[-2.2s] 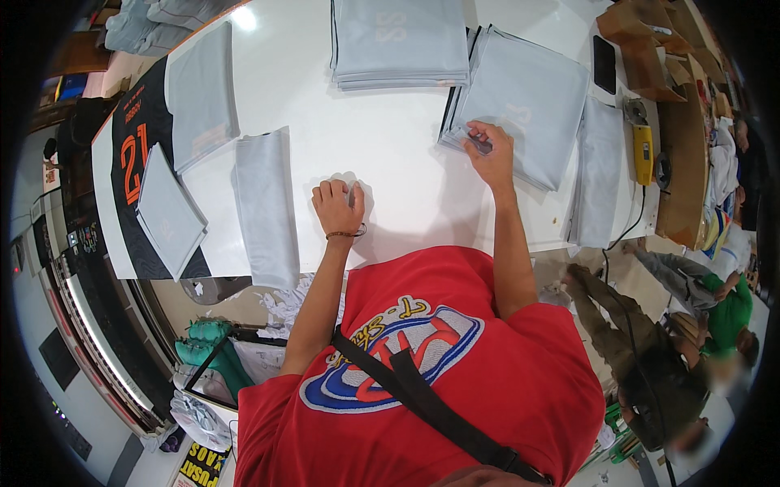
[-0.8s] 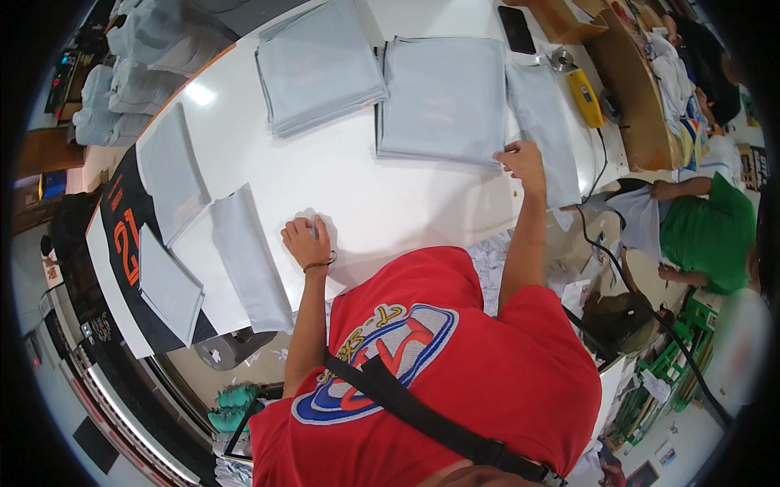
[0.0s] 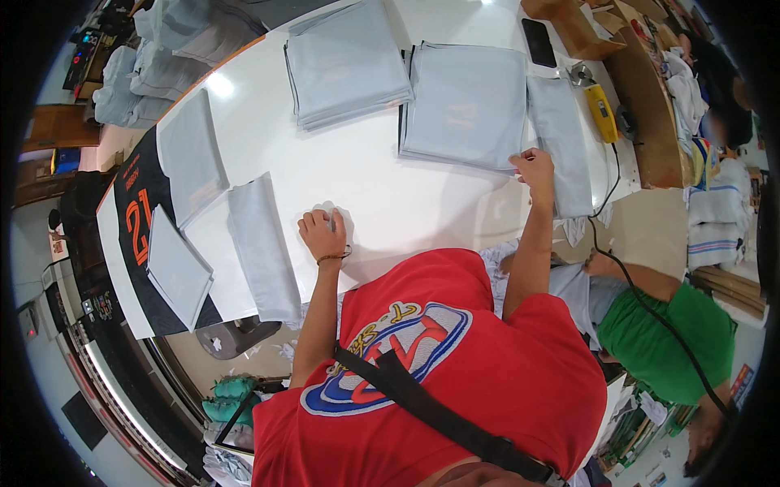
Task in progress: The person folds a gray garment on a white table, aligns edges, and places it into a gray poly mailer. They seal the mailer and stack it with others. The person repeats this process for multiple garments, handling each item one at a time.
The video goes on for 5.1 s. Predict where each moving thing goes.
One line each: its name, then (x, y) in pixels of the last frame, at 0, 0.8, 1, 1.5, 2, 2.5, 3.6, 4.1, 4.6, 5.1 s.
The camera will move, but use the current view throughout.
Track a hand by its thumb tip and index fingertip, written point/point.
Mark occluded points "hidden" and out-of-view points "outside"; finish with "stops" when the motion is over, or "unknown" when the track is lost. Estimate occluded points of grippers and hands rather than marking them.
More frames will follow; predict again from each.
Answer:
left hand: (335, 212)/(328, 218) (335, 214)/(328, 220) (335, 212)/(326, 217) (334, 212)/(327, 218) (338, 210)/(329, 217) (340, 210)/(330, 216) (322, 209)/(314, 219) (322, 208)/(312, 218) (314, 203)/(303, 209) (323, 208)/(312, 214)
right hand: (512, 158)/(518, 160) (508, 161)/(513, 165) (510, 137)/(515, 137) (505, 160)/(514, 159) (505, 158)/(521, 151) (504, 157)/(512, 154) (503, 151)/(505, 165) stops

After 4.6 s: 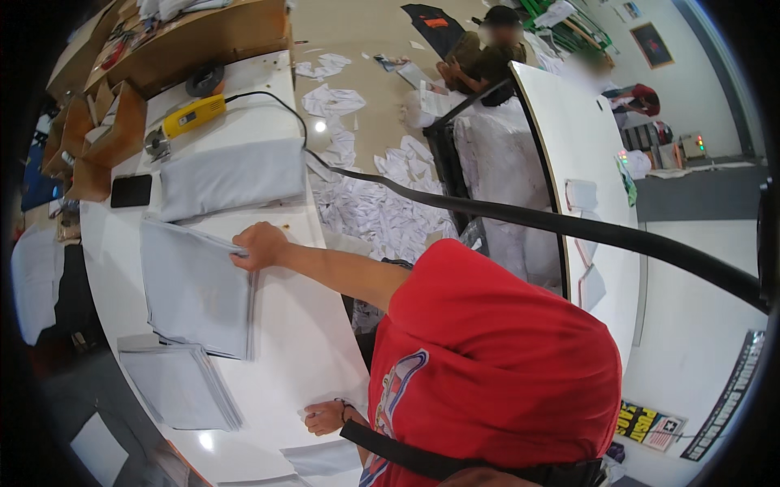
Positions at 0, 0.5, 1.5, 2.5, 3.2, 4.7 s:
folded bundle of plain gray fabric pieces: (232, 177) (232, 177) (232, 177) (232, 172) (227, 163) (258, 420)
left hand: (303, 408)/(310, 415) (307, 405)/(313, 412) (309, 403)/(317, 409) (309, 404)/(316, 409) (308, 399)/(314, 405) (261, 476)/(230, 432)
right hand: (236, 258)/(247, 249) (237, 256)/(249, 246) (236, 246)/(251, 237) (239, 144)/(248, 133) (267, 157)/(265, 132) (265, 432)/(221, 417)

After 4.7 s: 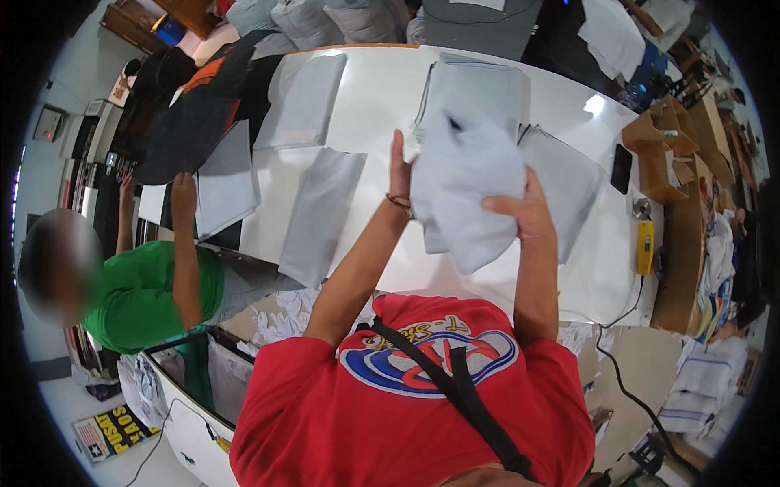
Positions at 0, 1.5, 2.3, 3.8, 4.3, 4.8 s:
folded bundle of plain gray fabric pieces: (466, 189) (421, 199) (432, 190) (419, 193) stops
left hand: (403, 134)/(455, 144) (407, 244)/(401, 224) (412, 264)/(406, 244) (427, 270)/(421, 252) (426, 270)/(423, 250) (429, 255)/(421, 240)
right hand: (486, 206)/(497, 162) (480, 219)/(479, 215) (493, 247)/(496, 231) (431, 184)/(425, 169) (420, 207)/(410, 194) (421, 201)/(417, 188)

